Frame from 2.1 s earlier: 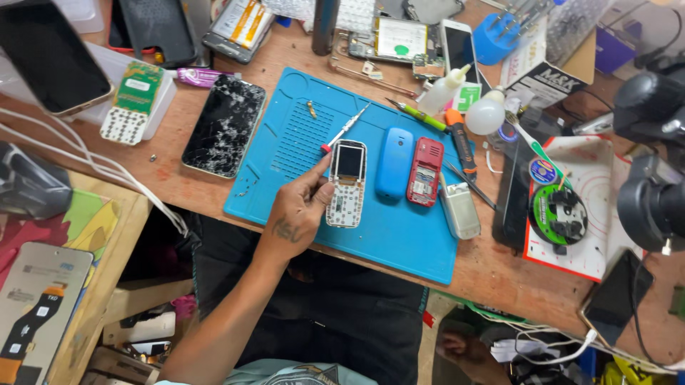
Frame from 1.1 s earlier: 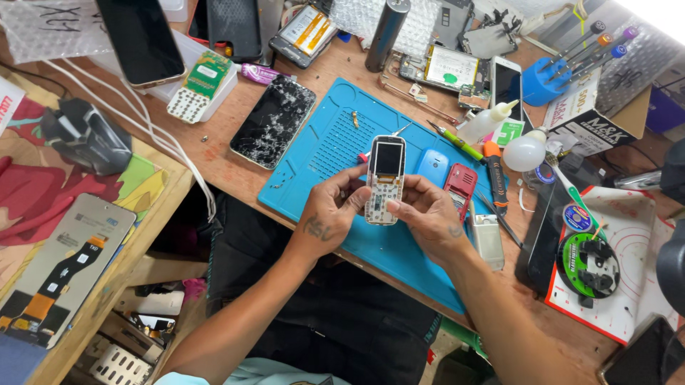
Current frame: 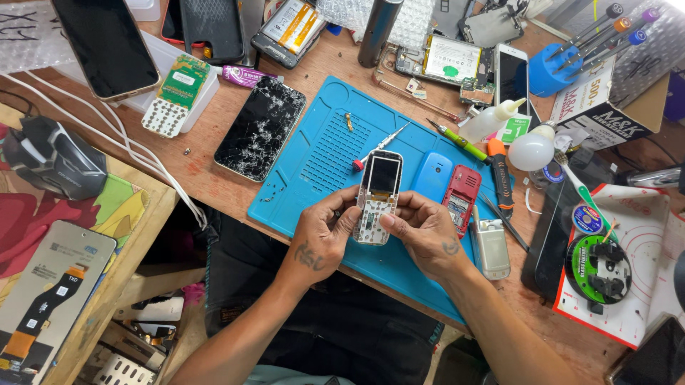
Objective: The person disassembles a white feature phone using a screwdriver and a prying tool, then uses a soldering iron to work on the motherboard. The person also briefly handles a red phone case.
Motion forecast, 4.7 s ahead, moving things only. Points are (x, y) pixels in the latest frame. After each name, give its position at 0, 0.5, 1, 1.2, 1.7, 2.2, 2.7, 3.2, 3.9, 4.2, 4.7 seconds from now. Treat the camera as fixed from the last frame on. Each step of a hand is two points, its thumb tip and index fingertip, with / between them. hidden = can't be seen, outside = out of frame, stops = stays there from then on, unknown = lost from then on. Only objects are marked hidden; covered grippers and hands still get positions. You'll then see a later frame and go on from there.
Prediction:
white feature phone housing: (378, 198) (381, 189) (375, 187) (376, 188) (378, 194) (382, 190) (375, 187) (375, 186) (364, 204) (369, 217) (381, 228)
phone motherboard with screen: (378, 200) (381, 192) (375, 190) (376, 191) (377, 196) (380, 193) (371, 190) (366, 192) (365, 209) (369, 219) (379, 231)
left hand: (362, 209)/(370, 188) (365, 203)/(371, 183) (359, 199)/(365, 185) (360, 201)/(364, 188) (363, 202)/(358, 173) (364, 197)/(365, 184) (383, 220)/(361, 184) (376, 216)/(358, 186) (341, 193)/(356, 186) (358, 202)/(364, 201) (365, 219)/(374, 204)
right hand: (387, 218)/(381, 202) (394, 214)/(388, 190) (397, 214)/(383, 193) (397, 213)/(382, 194) (401, 212)/(385, 199) (397, 217)/(385, 196) (384, 228)/(376, 201) (383, 231)/(376, 204) (386, 227)/(372, 211) (396, 217)/(384, 199) (404, 207)/(390, 199)

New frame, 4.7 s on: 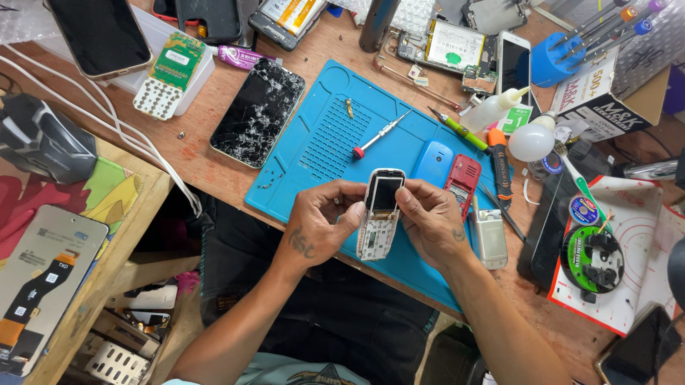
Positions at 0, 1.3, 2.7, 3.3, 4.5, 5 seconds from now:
white feature phone housing: (380, 214) (375, 215) (372, 199) (377, 202) (372, 206) (369, 207)
phone motherboard with screen: (379, 217) (375, 218) (373, 203) (378, 205) (373, 209) (369, 210)
orange and black prying tool: (501, 166) (501, 166) (472, 200) (469, 199) (458, 190) (451, 191)
left hand: (365, 205)/(374, 190) (361, 201)/(365, 187) (356, 196)/(362, 165) (361, 203)/(366, 172) (358, 203)/(366, 170) (358, 204)/(364, 161)
right hand: (404, 193)/(390, 186) (487, 173)/(489, 150) (426, 200)/(429, 177) (421, 200)/(423, 181) (422, 191)/(421, 178) (422, 191)/(419, 178)

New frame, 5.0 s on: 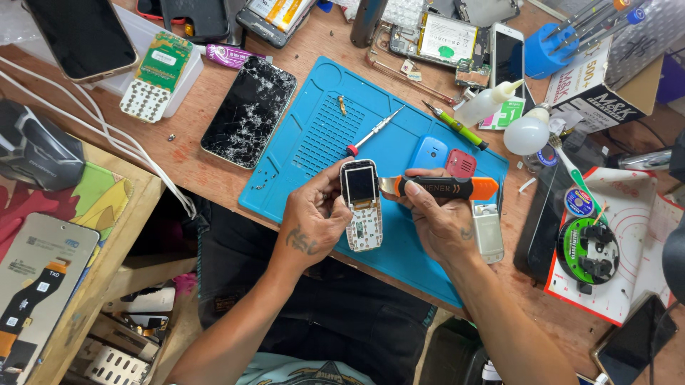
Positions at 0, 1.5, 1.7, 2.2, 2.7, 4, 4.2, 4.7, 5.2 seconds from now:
white feature phone housing: (362, 205) (356, 206) (356, 207) (360, 210) (360, 211) (370, 191) (366, 185) stops
phone motherboard with screen: (362, 207) (353, 202) (353, 203) (351, 210) (339, 215) (327, 204) (321, 201) stops
orange and black prying tool: (441, 188) (436, 205) (432, 199) (433, 207) (494, 191) (521, 179) (526, 185) stops
left hand: (350, 202)/(355, 159) (383, 207)/(360, 182) (384, 210)/(362, 178) (385, 222)/(371, 186) (376, 208)/(369, 169) (329, 175)/(345, 142) (322, 164)/(329, 132) (315, 174)/(304, 138) (311, 185)/(268, 133)
right hand: (415, 187)/(412, 174) (404, 204)/(405, 191) (404, 202)/(405, 186) (397, 216)/(398, 198) (484, 176)/(464, 177) (505, 184)/(534, 167) (492, 157)/(520, 147) (364, 219)/(374, 188) (361, 222)/(371, 193)

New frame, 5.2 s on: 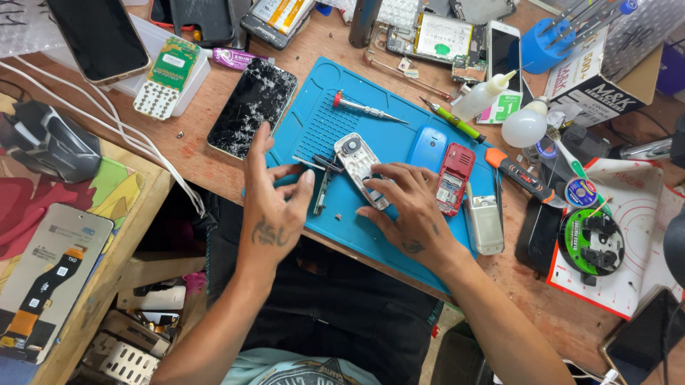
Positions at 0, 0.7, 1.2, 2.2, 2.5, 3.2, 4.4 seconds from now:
phone motherboard with screen: (321, 187) (324, 186) (335, 202) (337, 196) (336, 199) (350, 201) (354, 198)
left hand: (310, 176)/(268, 127) (324, 191)/(310, 138) (316, 216)/(316, 191) (343, 211)/(329, 206) (336, 222)/(334, 197) (350, 201)/(343, 183) (330, 202)/(334, 175)
right hand: (359, 213)/(368, 184) (344, 230)/(337, 218) (421, 231)/(426, 224) (562, 370)/(566, 366) (599, 379)/(603, 377) outside outside

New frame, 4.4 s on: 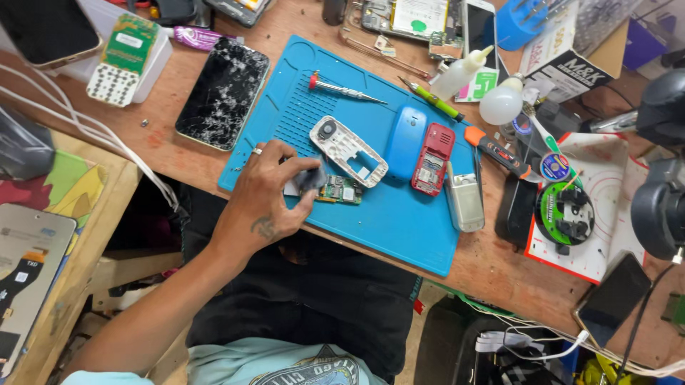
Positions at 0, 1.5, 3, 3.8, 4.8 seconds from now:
white feature phone housing: (349, 151) (342, 154) (331, 143) stops
soldering iron: hidden (470, 176) (424, 180) stops
left hand: (310, 194)/(313, 166) (344, 174)/(345, 138) (326, 164)/(318, 158) stops
right hand: outside (469, 174)/(467, 171) (405, 178)/(410, 172) (404, 176)/(408, 171) (405, 168)/(405, 168)

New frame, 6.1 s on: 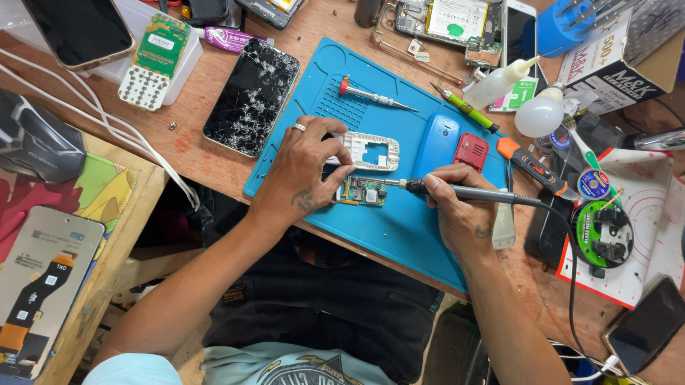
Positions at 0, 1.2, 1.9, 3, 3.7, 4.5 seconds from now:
soldering iron: (447, 189) (448, 189) (448, 189) (449, 189) (515, 242) hidden
left hand: (352, 173)/(344, 166) (351, 172)/(344, 166) (352, 172)/(344, 166) (354, 170)/(345, 161) (348, 167)/(341, 145) (336, 165)/(330, 135)
right hand: (432, 181)/(433, 181) (436, 179)/(437, 179) (434, 180)/(435, 180) (435, 181)/(436, 182) (504, 242)/(517, 233) outside

